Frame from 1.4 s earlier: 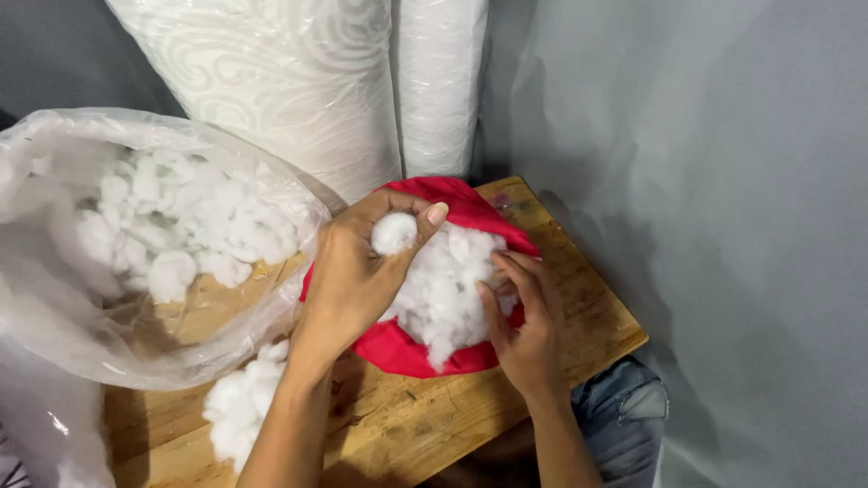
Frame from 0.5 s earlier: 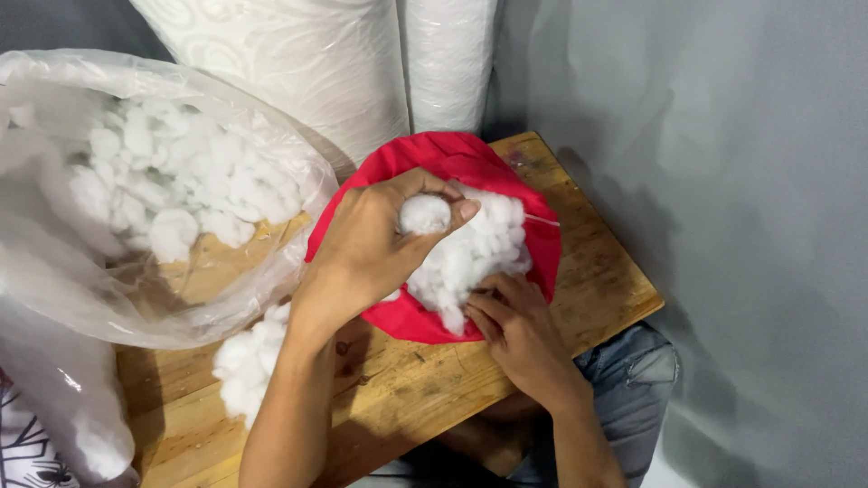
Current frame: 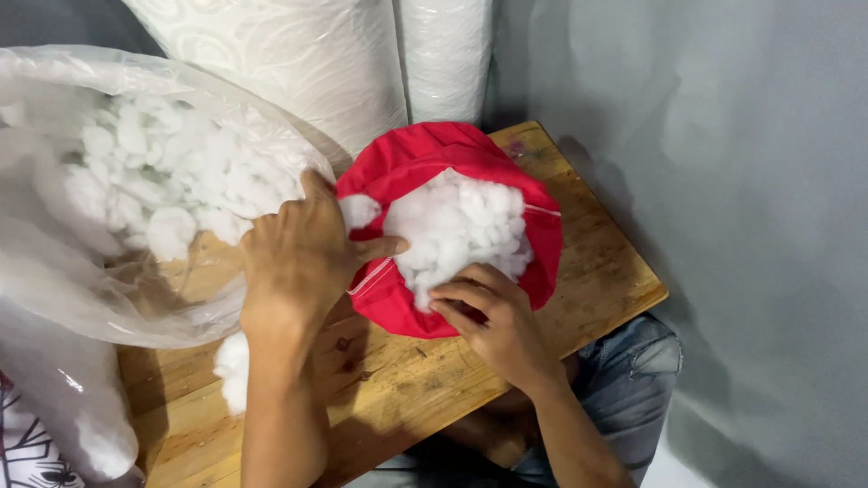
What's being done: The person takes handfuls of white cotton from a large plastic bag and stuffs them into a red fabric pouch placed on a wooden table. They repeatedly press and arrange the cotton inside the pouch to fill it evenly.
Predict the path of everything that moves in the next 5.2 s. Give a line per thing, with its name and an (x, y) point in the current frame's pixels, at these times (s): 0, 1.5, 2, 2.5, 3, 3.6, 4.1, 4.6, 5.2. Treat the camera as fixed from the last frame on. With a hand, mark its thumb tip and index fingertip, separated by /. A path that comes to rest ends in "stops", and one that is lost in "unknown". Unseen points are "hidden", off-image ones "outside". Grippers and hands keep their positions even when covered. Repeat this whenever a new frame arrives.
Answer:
round white cotton ball: (357, 211) (439, 201) (453, 195) (446, 216) (456, 225) (421, 241) (426, 263) (430, 248) (415, 200)
left hand: (409, 242)/(320, 208) (456, 207)/(460, 196) (478, 193)/(476, 201) (488, 232)/(469, 221) (509, 248)/(480, 213) (407, 264)/(452, 230) (411, 281)/(416, 252) (432, 266)/(424, 243) (453, 166)/(471, 185)
right hand: (433, 304)/(433, 295) (440, 306)/(474, 252) (458, 281)/(483, 219) (497, 251)/(510, 230) (508, 226)/(532, 206) (508, 238)/(518, 229) (512, 258)/(484, 250) (540, 251)/(524, 249) (472, 282)/(478, 260)

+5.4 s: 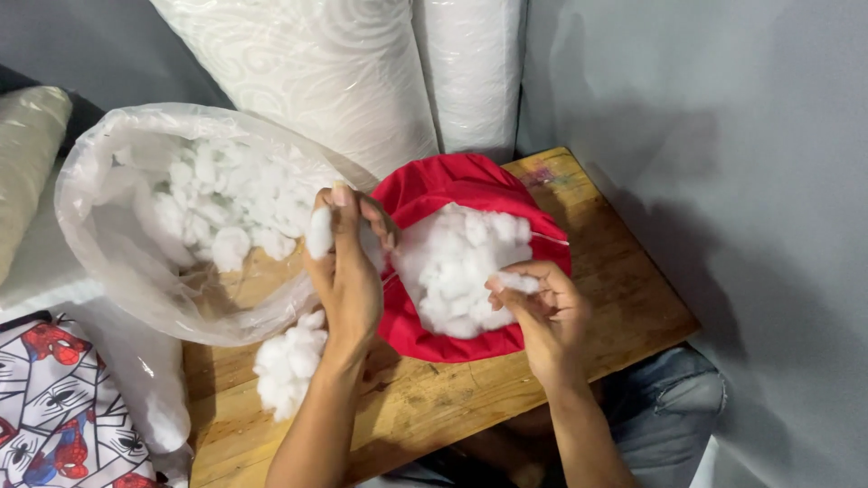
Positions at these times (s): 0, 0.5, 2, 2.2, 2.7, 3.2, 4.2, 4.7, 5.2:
red fabric pouch: (464, 258) (464, 256) (442, 266) stops
round white cotton ball: (320, 232) (344, 227) (368, 206) (419, 214) (364, 236) (354, 229) (427, 228) (335, 212) hidden
left hand: (342, 188)/(384, 215) (380, 194)/(402, 233) (393, 216)/(413, 244) (403, 237)/(432, 269) (406, 237)/(375, 224) (383, 221)/(374, 217) (422, 259)/(450, 208) (358, 199)/(364, 180) (445, 242)/(453, 234)
right hand: (498, 288)/(506, 273) (445, 248)/(422, 236) (437, 239)/(425, 224) (433, 252)/(440, 189) (453, 222)/(447, 226) (416, 248)/(405, 236) (443, 259)/(465, 228) (483, 261)/(493, 230) (505, 268)/(500, 242)

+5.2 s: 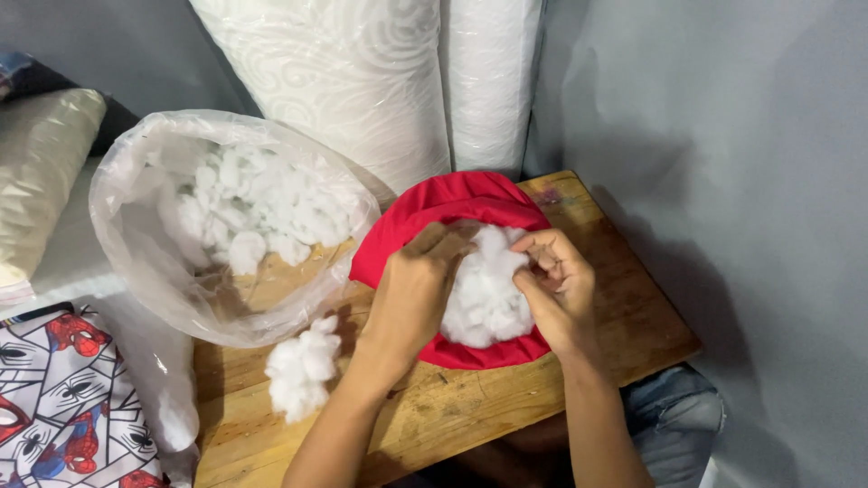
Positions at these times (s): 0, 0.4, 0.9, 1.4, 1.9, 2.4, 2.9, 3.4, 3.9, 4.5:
small white cotton tuft: (510, 262) (573, 278) (562, 286) (547, 288) (549, 258) hidden hidden hidden hidden hidden
left hand: (472, 247)/(480, 240) (486, 257)/(485, 219) (453, 233)/(457, 237) (529, 296)/(529, 233) (442, 254)/(451, 229) (429, 263)/(434, 252) (428, 254)/(443, 228) (422, 241)/(435, 234) (467, 265)/(470, 263) (408, 223)/(400, 222)
right hand: (523, 277)/(520, 251) (580, 289)/(577, 264) (567, 296)/(562, 271) (554, 292)/(551, 270) (552, 270)/(565, 249) (468, 231)/(459, 225) (476, 262)/(470, 229) (507, 242)/(503, 231) (533, 238)/(533, 224) (488, 236)/(486, 228)

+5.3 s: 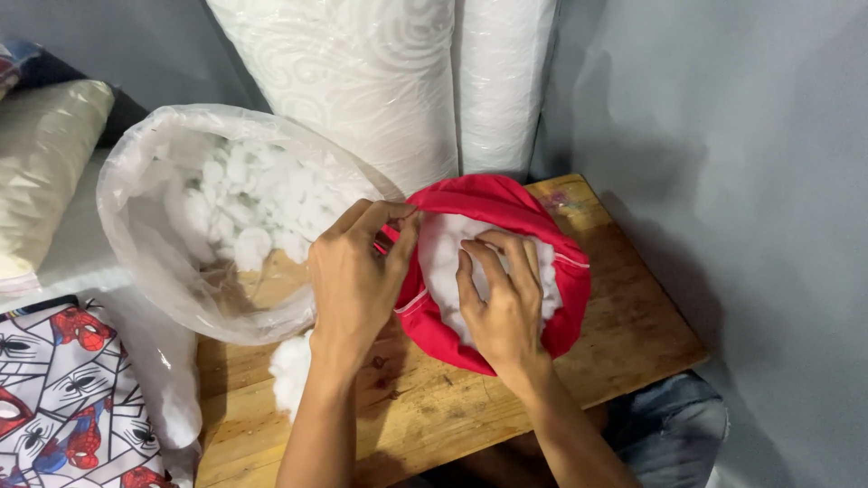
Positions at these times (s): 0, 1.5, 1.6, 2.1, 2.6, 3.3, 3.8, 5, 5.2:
red fabric pouch: (486, 272) (484, 269) (488, 270) (491, 274) (484, 274) (485, 273) (485, 274) (519, 274) (510, 271)
left hand: (417, 217)/(410, 220) (429, 209)/(424, 207) (442, 210)/(438, 209) (441, 209)/(440, 210) (440, 210)/(436, 210) (435, 214)/(432, 214) (434, 212)/(428, 211) (455, 222)/(446, 215) (502, 264)/(489, 244)
right hand: (464, 251)/(463, 245) (483, 273)/(502, 242) (466, 272)/(480, 234) (438, 252)/(425, 237) (448, 306)/(447, 272) (452, 250)/(453, 215) (465, 281)/(464, 248) (490, 279)/(503, 246) (587, 269)/(595, 265)

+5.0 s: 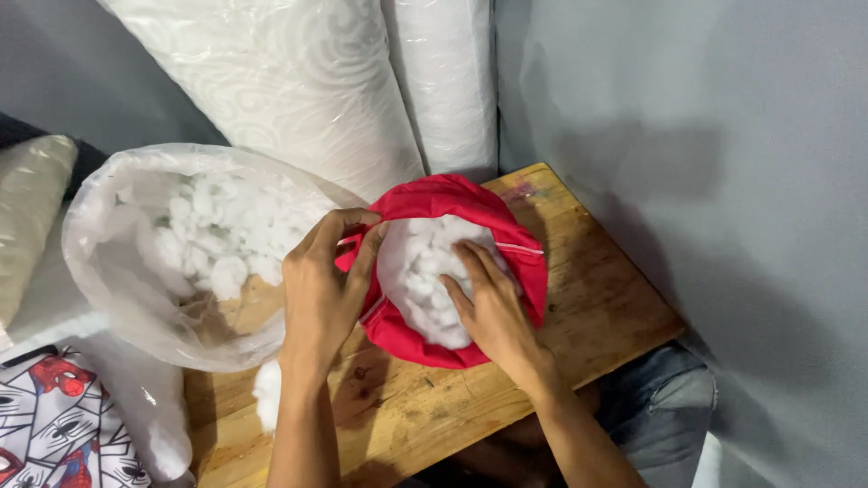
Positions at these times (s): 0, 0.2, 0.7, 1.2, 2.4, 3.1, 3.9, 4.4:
left hand: (384, 227)/(376, 221) (426, 263)/(411, 245) (485, 294)/(480, 272) (520, 291)/(513, 267) (430, 284)/(449, 259) (477, 320)/(471, 253) (445, 308)/(448, 258) (414, 284)/(410, 270)
right hand: (442, 276)/(452, 242) (531, 255)/(538, 250) (554, 264)/(556, 249) (551, 259)/(555, 246) (566, 264)/(567, 251) (571, 265)/(573, 250) (569, 265)/(570, 251) (576, 268)/(578, 253)

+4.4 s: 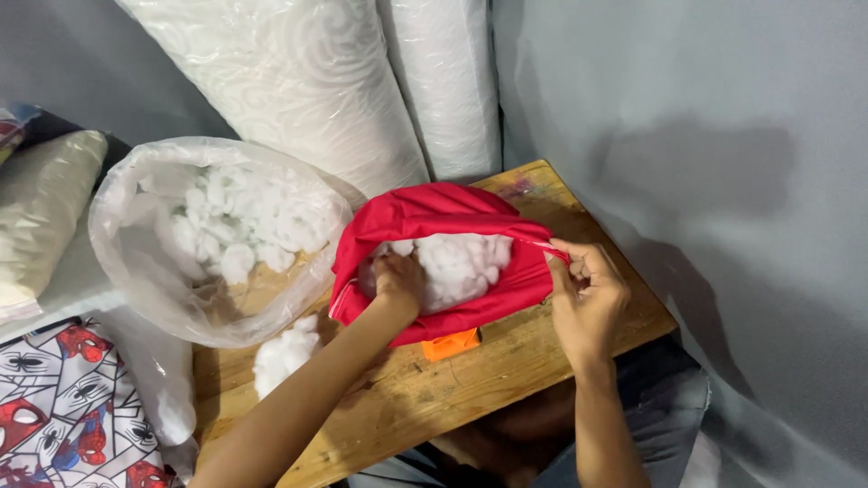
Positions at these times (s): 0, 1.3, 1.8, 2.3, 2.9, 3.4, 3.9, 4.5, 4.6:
large white cotton clump: (286, 358) (286, 358) (285, 372) (364, 381) (383, 385) (384, 392) (381, 389) (352, 367) (341, 365)
small white cotton tuft: hidden hidden hidden hidden hidden (399, 392) (414, 393) (470, 298) (457, 307)
right hand: (552, 257)/(553, 243) (345, 391)/(345, 383) (293, 403)/(259, 360) (357, 415)/(356, 356) (414, 397)/(402, 367) (405, 402)/(399, 373) (423, 399)/(417, 385) (477, 311)/(485, 304) (459, 315)/(464, 305)

